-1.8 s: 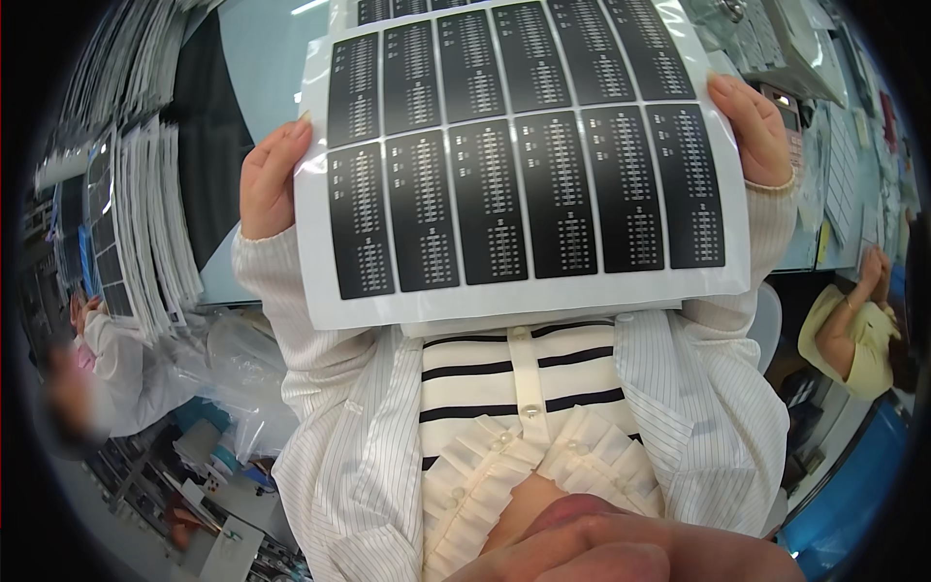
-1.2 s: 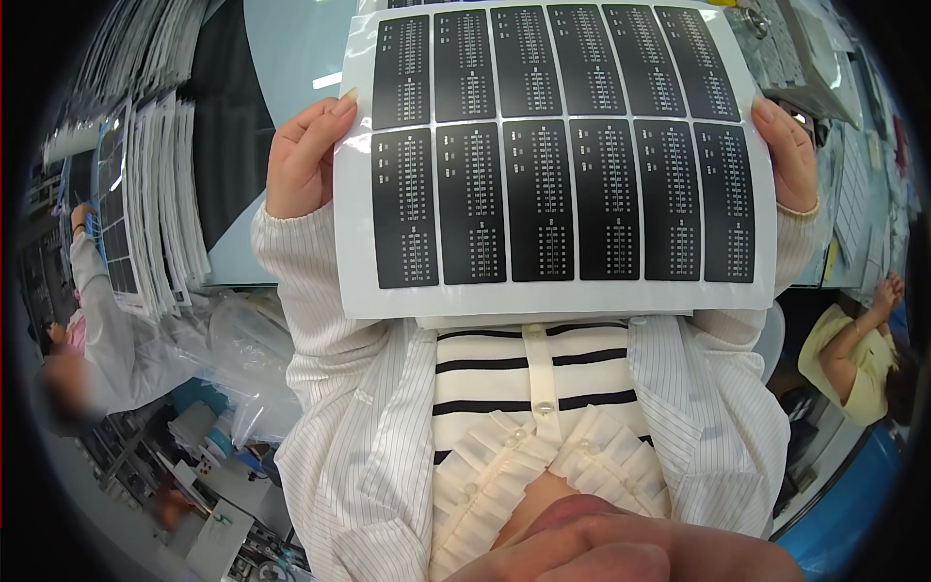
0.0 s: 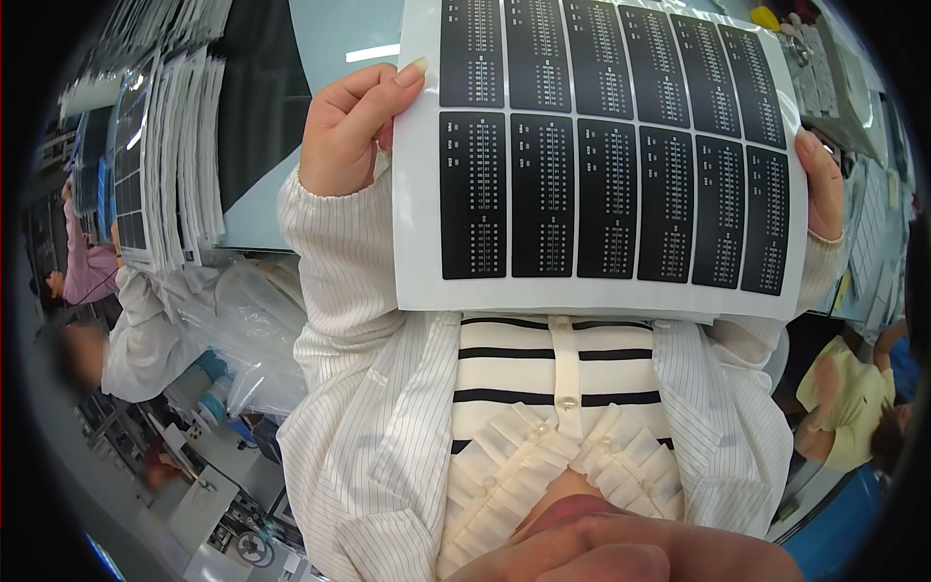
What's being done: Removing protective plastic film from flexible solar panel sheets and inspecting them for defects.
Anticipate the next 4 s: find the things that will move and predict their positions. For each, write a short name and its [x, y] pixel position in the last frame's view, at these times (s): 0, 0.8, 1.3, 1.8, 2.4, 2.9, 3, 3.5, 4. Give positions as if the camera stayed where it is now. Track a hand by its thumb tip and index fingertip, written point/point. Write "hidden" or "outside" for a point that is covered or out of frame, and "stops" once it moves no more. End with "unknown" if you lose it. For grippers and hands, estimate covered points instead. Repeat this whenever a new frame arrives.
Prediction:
white sheet with twelve black panels: [608, 131] [593, 129] [587, 128] [603, 102] outside stops
left hand: [407, 72]/[407, 116] [472, 197]/[400, 97] [381, 159]/[385, 163] [410, 138]/[408, 113] [430, 47]/[424, 28] [481, 117]/[467, 53] [480, 118]/[465, 51] [480, 138]/[468, 57] [483, 141]/[475, 67]
right hand: [799, 139]/[775, 131] [736, 147]/[734, 168] [738, 150]/[731, 164] [731, 171]/[723, 150] [707, 53]/[713, 28] [654, 28]/outside [649, 24]/outside [654, 60]/[637, 1] [509, 72]/[486, 58]

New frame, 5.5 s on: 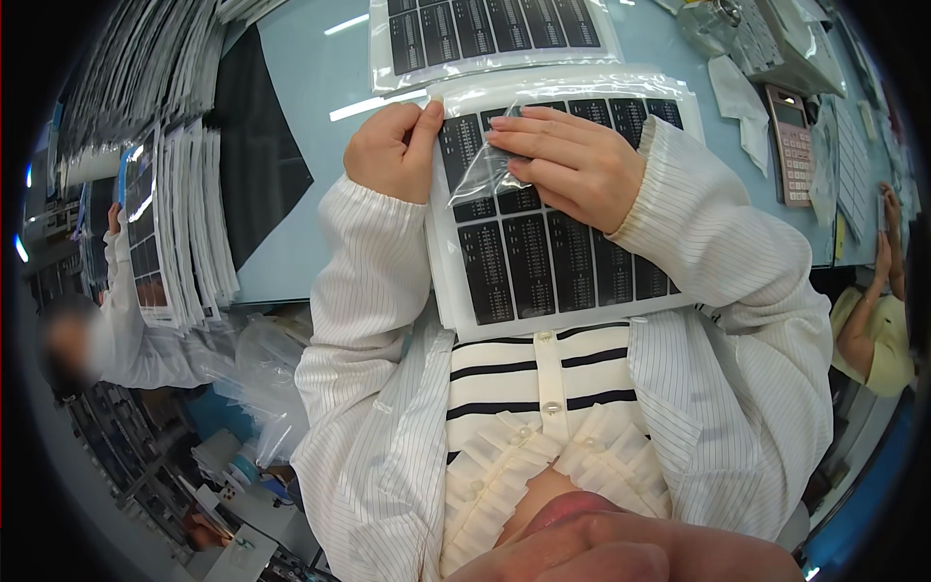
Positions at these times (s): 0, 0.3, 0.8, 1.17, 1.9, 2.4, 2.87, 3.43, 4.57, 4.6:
clear protective plastic film: [527, 186] [539, 194] [572, 217] [588, 233] [585, 232] [590, 228] [609, 242] [643, 264] [838, 243] [855, 250]
left hand: [436, 106]/[426, 131] [442, 107]/[426, 129] [441, 103]/[425, 125] [442, 101]/[424, 126] [425, 96]/[415, 119] [421, 92]/[424, 123] [424, 96]/[424, 125] [422, 94]/[426, 120] [412, 120]/[407, 101] [417, 130]/[405, 99]
right hand: [532, 169]/[524, 159] [587, 209]/[576, 195] [643, 264]/[638, 255] [661, 280]/[657, 272] [657, 289]/[659, 288] [665, 289]/[667, 286] [694, 291]/[695, 300] [742, 303]/[744, 305] unknown

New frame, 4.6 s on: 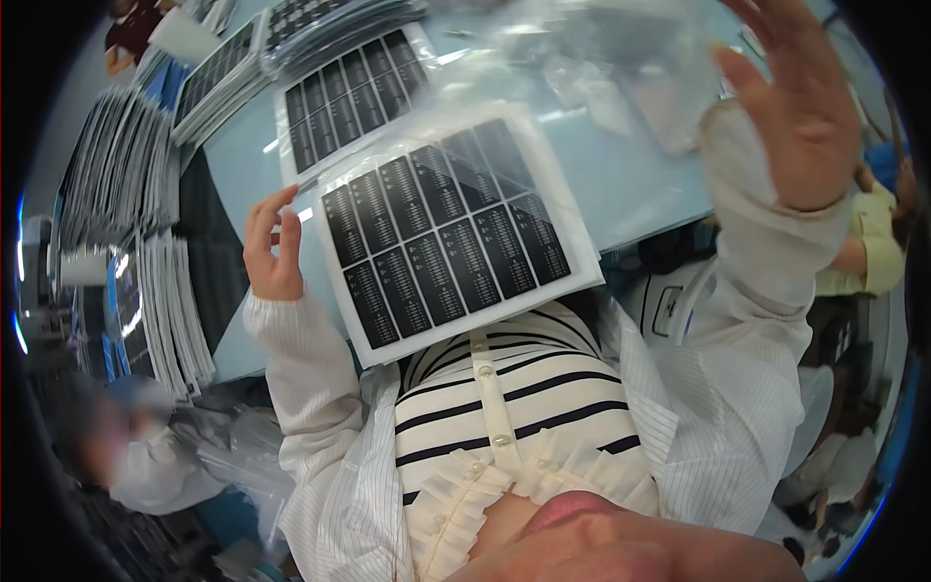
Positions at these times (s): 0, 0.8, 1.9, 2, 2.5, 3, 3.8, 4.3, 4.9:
white sheet with twelve black panels: [445, 227] [445, 227] [445, 227] [445, 227] [449, 234] [423, 201] [400, 197] [438, 209] [403, 195]
clear protective plastic film: [604, 102] [243, 463] [252, 448] stops
left hand: [293, 211]/[290, 192] [235, 494]/[235, 491] [297, 293]/[299, 300] [331, 276]/[329, 290] [351, 278]/[337, 293] [309, 262]/[307, 278] [298, 263]/[294, 276] unknown
right hand: [753, 79]/outside [337, 132]/[219, 88] [578, 165]/[571, 149] [575, 173]/[569, 153] [570, 176]/[568, 153] [570, 138]/[577, 143] [579, 113]/[581, 111] [584, 116]/[589, 116] [593, 109]/[594, 106]

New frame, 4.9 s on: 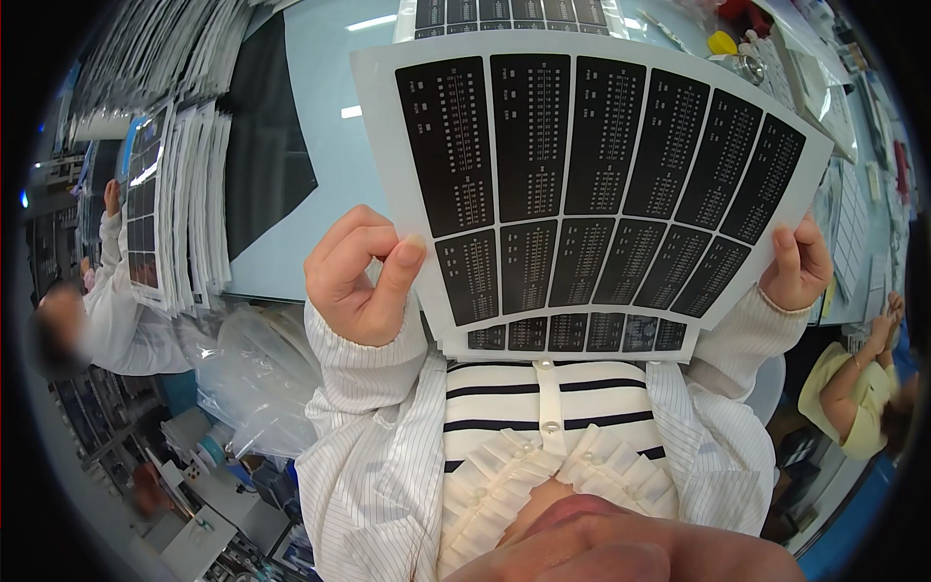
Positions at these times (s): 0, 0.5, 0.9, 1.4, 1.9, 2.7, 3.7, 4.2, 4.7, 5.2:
white sheet with twelve black panels: [589, 217] [597, 214] [593, 212] [584, 216] [573, 218] [566, 209] [548, 215] [543, 213] stops
left hand: [423, 240]/[405, 250] [425, 236]/[406, 245] [409, 237]/[393, 245] [391, 238]/[380, 246] [382, 239]/[376, 248] [374, 235]/[368, 247] [350, 237]/[349, 246] [346, 236]/[343, 247] [346, 230]/[345, 242] [336, 238]/[344, 248]
right hand: [779, 230]/[779, 225] [789, 235]/[790, 227] [791, 234]/[790, 226] [789, 235]/[788, 229] [780, 230]/[781, 228] [779, 226]/[779, 222] [771, 231]/[772, 225] [762, 225]/[764, 223] stops

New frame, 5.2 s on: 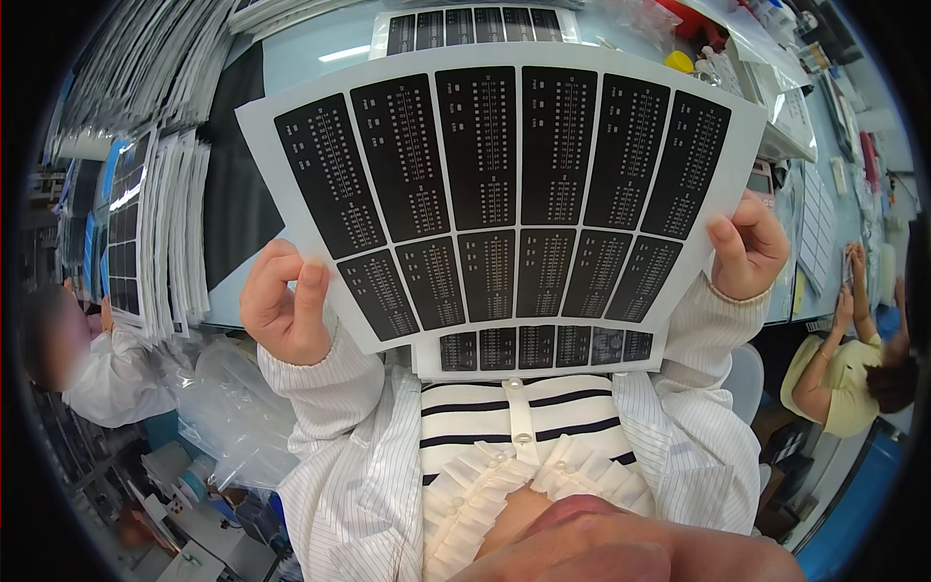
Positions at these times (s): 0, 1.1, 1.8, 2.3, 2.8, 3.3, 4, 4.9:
white sheet with twelve black panels: [498, 228] [491, 235] [494, 235] [480, 241] [466, 236] [450, 237] [459, 227] [458, 229]
right hand: [710, 220]/[712, 218] [714, 223]/[717, 221] [711, 225]/[713, 222] [706, 227]/[711, 223] [684, 222]/[688, 222] [661, 217]/[666, 222] [664, 206]/[669, 214] [664, 203]/[670, 212]

